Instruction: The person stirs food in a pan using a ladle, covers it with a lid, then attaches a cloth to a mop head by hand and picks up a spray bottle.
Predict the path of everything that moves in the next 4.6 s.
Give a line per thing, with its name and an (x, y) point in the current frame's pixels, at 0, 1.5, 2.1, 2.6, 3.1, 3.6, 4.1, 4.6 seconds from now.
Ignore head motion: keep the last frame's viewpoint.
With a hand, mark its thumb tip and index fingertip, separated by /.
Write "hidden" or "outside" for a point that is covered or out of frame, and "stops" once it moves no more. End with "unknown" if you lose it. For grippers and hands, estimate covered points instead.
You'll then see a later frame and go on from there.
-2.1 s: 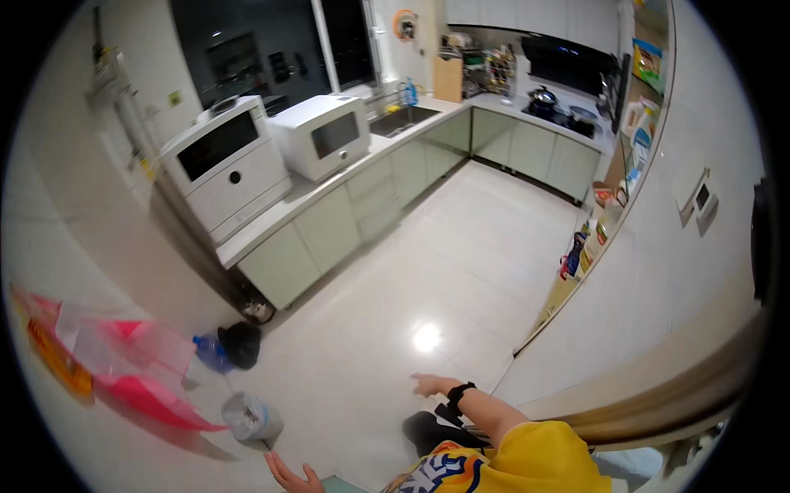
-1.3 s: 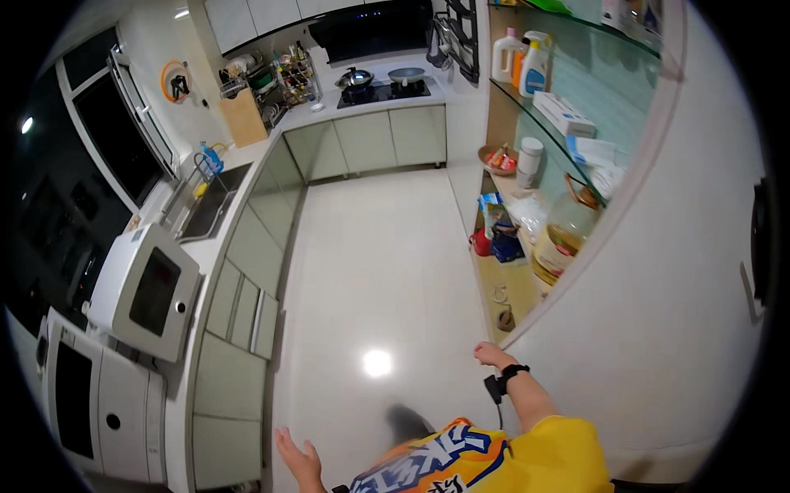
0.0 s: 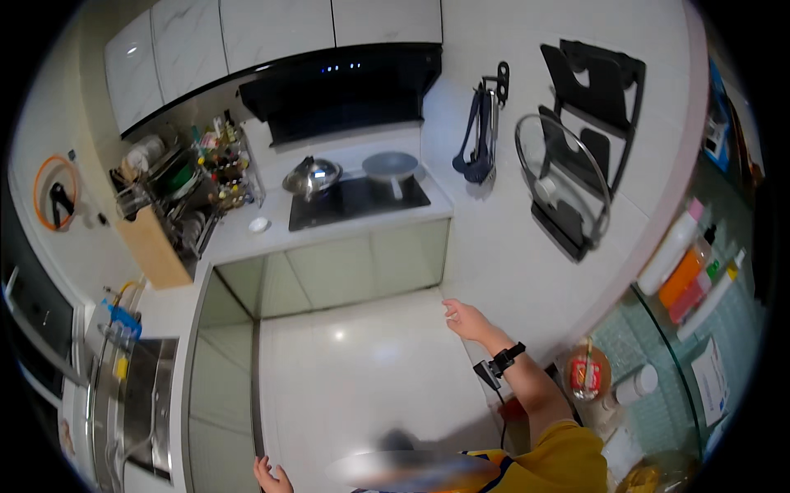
dark blue slotted ladle: (476, 138) (492, 143) (326, 205) (303, 195) (231, 215) (239, 212) (257, 211) (257, 211)
domed steel lid with black handle: (312, 174) (312, 174) (312, 174) (312, 174) (312, 175) (313, 169) (381, 156) (387, 163)
left hand: (277, 466)/(264, 456) (292, 234)/(292, 226) (307, 214)/(320, 219) (285, 225)/(291, 223) (239, 237)/(241, 238) (240, 233)/(243, 234) (258, 231)/(259, 230) (260, 231)/(261, 231)
right hand: (451, 322)/(447, 308) (492, 162)/(499, 156) (351, 215)/(339, 212) (325, 182)/(325, 172) (299, 177)/(312, 168) (323, 164)/(333, 156) (387, 152)/(397, 143) (392, 162)/(403, 154)

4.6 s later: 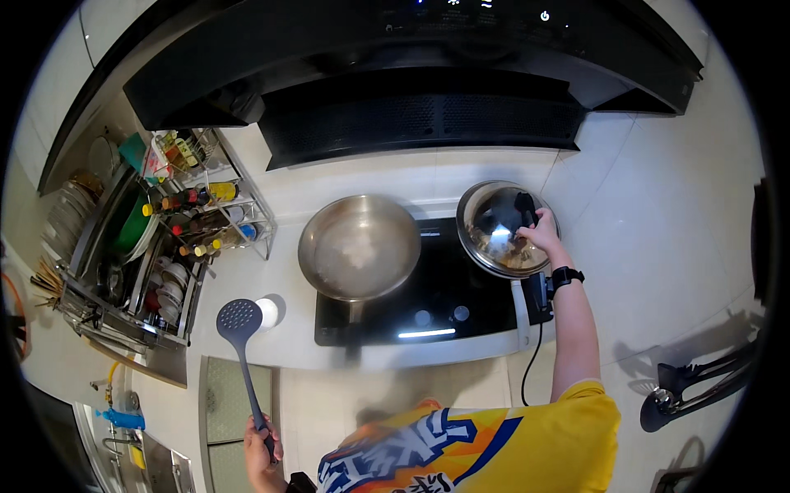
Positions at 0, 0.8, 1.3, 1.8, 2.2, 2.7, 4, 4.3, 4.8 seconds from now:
dark blue slotted ladle: (247, 376) (300, 268) (378, 229) (384, 253) (387, 265) (402, 282) (400, 253) (407, 248) (384, 272)
left hand: (263, 429)/(265, 419) (325, 329)/(319, 316) (351, 324)/(353, 301) (256, 385)/(257, 374) (232, 368)/(231, 356) (237, 366)/(237, 354) (233, 376)/(232, 365) (236, 376)/(235, 364) (231, 391)/(229, 379)
right hand: (519, 231)/(538, 212) (381, 302)/(380, 295) (402, 283)/(405, 266) (410, 274)/(408, 263) (419, 281)/(416, 274) (437, 299)/(431, 287) (431, 289)/(436, 278) (424, 279)/(430, 271) (392, 281)/(395, 277)

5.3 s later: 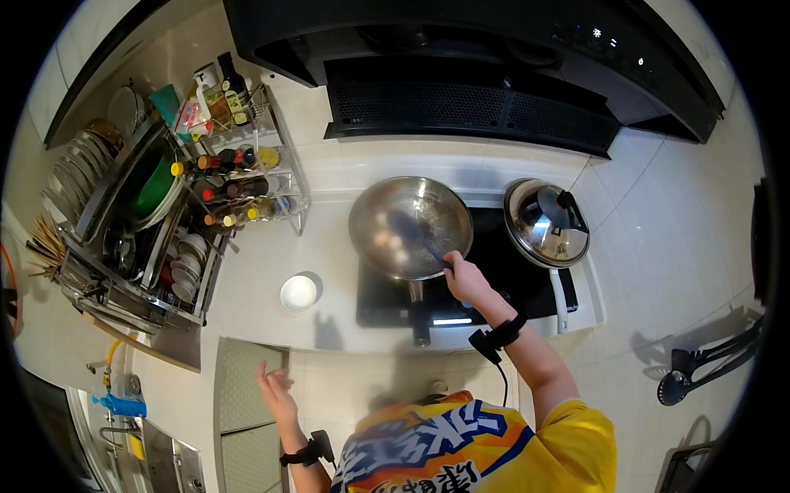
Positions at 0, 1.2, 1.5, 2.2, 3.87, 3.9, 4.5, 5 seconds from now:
dark blue slotted ladle: (427, 245) (439, 263) (435, 265) (441, 272) (516, 211) (515, 212) (357, 253) (241, 307)
domed steel lid with black handle: (547, 222) (547, 222) (547, 222) (547, 222) (547, 222) (549, 222) (536, 224) (418, 221)
left hand: (269, 375)/(264, 362) (295, 363)/(290, 349) (296, 364)/(289, 349) (308, 376)/(303, 361) (397, 293)/(399, 288) (394, 295)/(396, 290) (321, 337)/(328, 330) (276, 360)/(282, 354)
right hand: (448, 270)/(450, 260) (460, 287)/(461, 281) (457, 284)/(455, 280) (483, 298)/(477, 295) (533, 231)/(538, 216) (543, 228)/(553, 211) (568, 225)/(581, 205) (450, 227)/(464, 209)

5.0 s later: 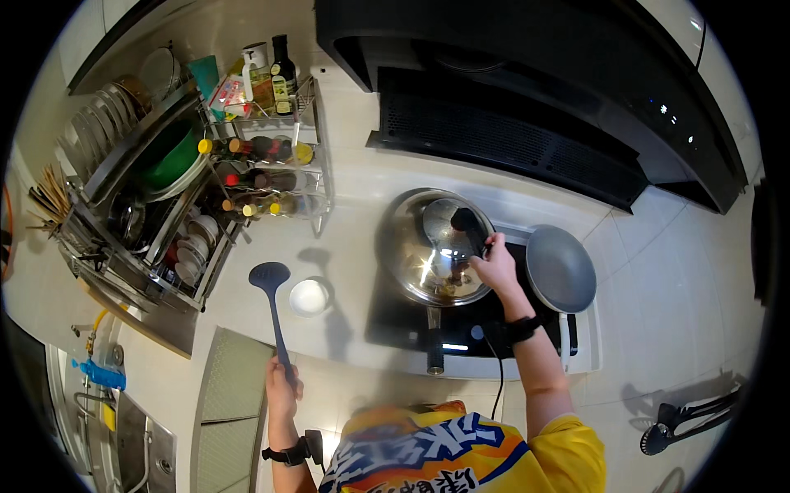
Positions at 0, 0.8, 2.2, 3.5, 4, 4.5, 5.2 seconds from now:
dark blue slotted ladle: (276, 323) (249, 319) (303, 304) (304, 315) stops
left hand: (278, 365)/(285, 359) (256, 359)/(263, 355) (308, 338)/(310, 338) outside outside outside outside
right hand: (477, 259)/(492, 243) (448, 255)/(477, 229) (536, 368)/(540, 358) (474, 358)/(463, 336) outside/(310, 492) outside outside

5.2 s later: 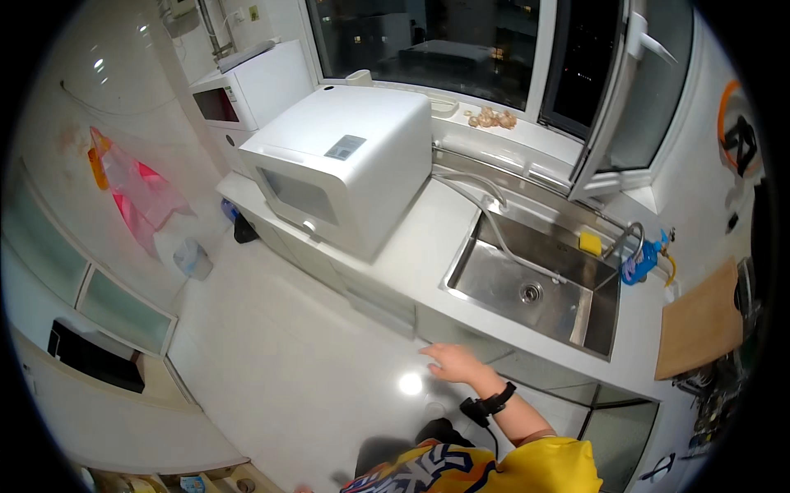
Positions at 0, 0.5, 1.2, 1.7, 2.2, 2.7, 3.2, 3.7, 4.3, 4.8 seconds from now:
left hand: (305, 483)/(301, 484) (275, 466)/(271, 465) (191, 421)/(194, 424) (139, 400)/(143, 400) (95, 363)/(95, 360) (81, 364)/(82, 366) (99, 386)/(97, 391) (90, 408)/(90, 411) (76, 398)/(75, 396) (80, 423)/(79, 421)
right hand: (433, 366)/(425, 352) (327, 329)/(321, 319) (218, 294)/(219, 293) (143, 331)/(143, 335) (122, 316)/(118, 317) (86, 361)/(90, 368) (80, 358)/(87, 363) (87, 365)/(93, 367) (95, 356)/(101, 358) (110, 361)/(116, 359)

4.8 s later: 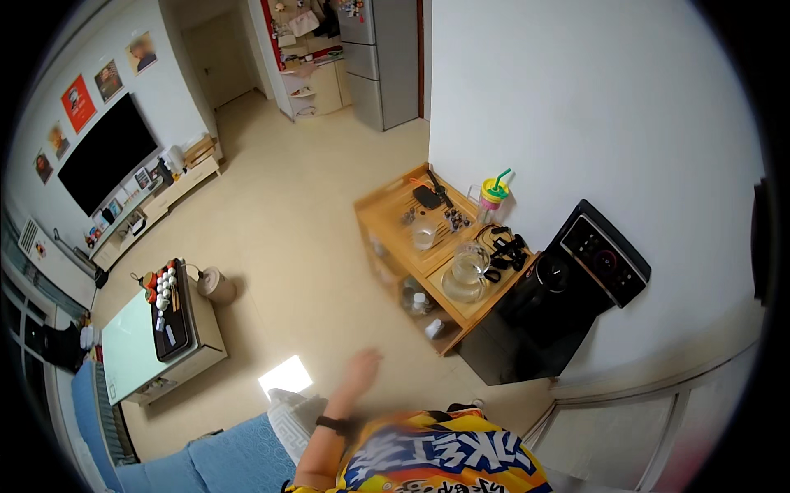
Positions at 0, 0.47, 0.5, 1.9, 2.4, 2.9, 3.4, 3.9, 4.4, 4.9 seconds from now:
left hand: (378, 365)/(383, 358) (310, 380)/(309, 374) (305, 378)/(305, 373) (236, 190)/(235, 178) (257, 125)/(257, 114) (269, 112)/(271, 111) (283, 99)/(285, 100) (284, 96)/(284, 97) (313, 81)/(314, 83) (345, 72)/(345, 75)
right hand: (533, 462)/(532, 468) (469, 375)/(467, 375) (461, 368)/(459, 368) (284, 113)/(267, 125) (274, 107)/(273, 112) (265, 102)/(261, 100) (313, 98)/(316, 101) (323, 85)/(324, 87) (338, 97)/(342, 101) (319, 119)/(321, 125)

